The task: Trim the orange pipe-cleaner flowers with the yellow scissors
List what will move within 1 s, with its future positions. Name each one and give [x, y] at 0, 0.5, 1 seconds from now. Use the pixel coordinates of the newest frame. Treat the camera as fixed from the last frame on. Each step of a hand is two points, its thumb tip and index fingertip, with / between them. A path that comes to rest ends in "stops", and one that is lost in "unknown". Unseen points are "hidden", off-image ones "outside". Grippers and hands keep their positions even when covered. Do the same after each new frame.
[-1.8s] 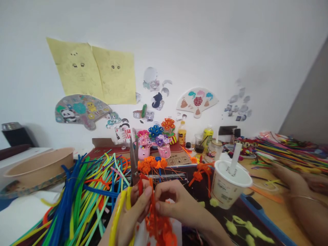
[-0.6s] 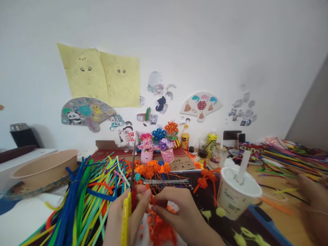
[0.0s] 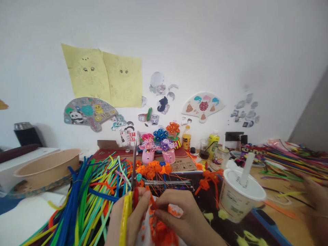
left hand: [152, 190]/[145, 204] [153, 191]/[142, 216] [150, 190]/[137, 216]
right hand: [153, 213]/[151, 216] [154, 212]/[153, 219] [154, 222]/[150, 220]

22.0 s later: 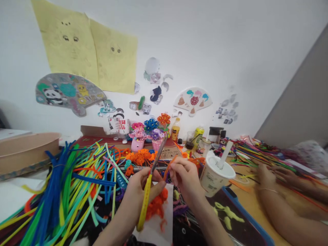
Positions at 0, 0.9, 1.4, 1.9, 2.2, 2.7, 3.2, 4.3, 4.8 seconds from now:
scissors with yellow and red handles: [151, 174] [128, 165] [141, 169] [138, 170] [144, 174] [126, 166] [130, 168] [125, 165] [125, 164]
orange pipe-cleaner flower: [163, 186] [150, 181] [152, 181] [151, 186] [152, 185] [146, 192] [152, 197] [152, 205] [152, 205]
left hand: [169, 184]/[160, 185] [149, 169]/[146, 170] [147, 180]/[138, 179] [148, 174]/[141, 177] [149, 181]/[140, 183] [148, 172]/[142, 169] [149, 169]/[144, 168] [139, 163]/[133, 180] [142, 163]/[136, 179]
right hand: [171, 163]/[171, 172] [149, 189]/[144, 175] [148, 183]/[148, 186] [150, 182]/[152, 194] [151, 180]/[155, 195] [153, 178]/[148, 188] [150, 186]/[155, 191] [146, 203]/[158, 202] [147, 204]/[159, 203]

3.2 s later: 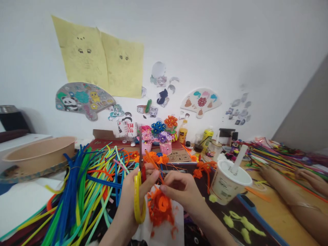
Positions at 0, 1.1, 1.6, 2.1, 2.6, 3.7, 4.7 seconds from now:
scissors with yellow and red handles: [140, 171] [135, 167] [135, 166] [136, 167] [133, 166] [126, 164] hidden
orange pipe-cleaner flower: [162, 200] [163, 209] [163, 209] [160, 207] [162, 211] [162, 200] [162, 188]
left hand: [159, 172]/[153, 170] [149, 166]/[143, 182] [151, 165]/[146, 181] [151, 168]/[147, 179] [150, 167]/[147, 176] [143, 163]/[141, 171] unknown
right hand: [160, 189]/[166, 194] [157, 206]/[169, 206] [158, 207]/[169, 207] [161, 208]/[171, 207] [163, 208]/[167, 204] [164, 202]/[156, 195] [164, 196]/[161, 183]

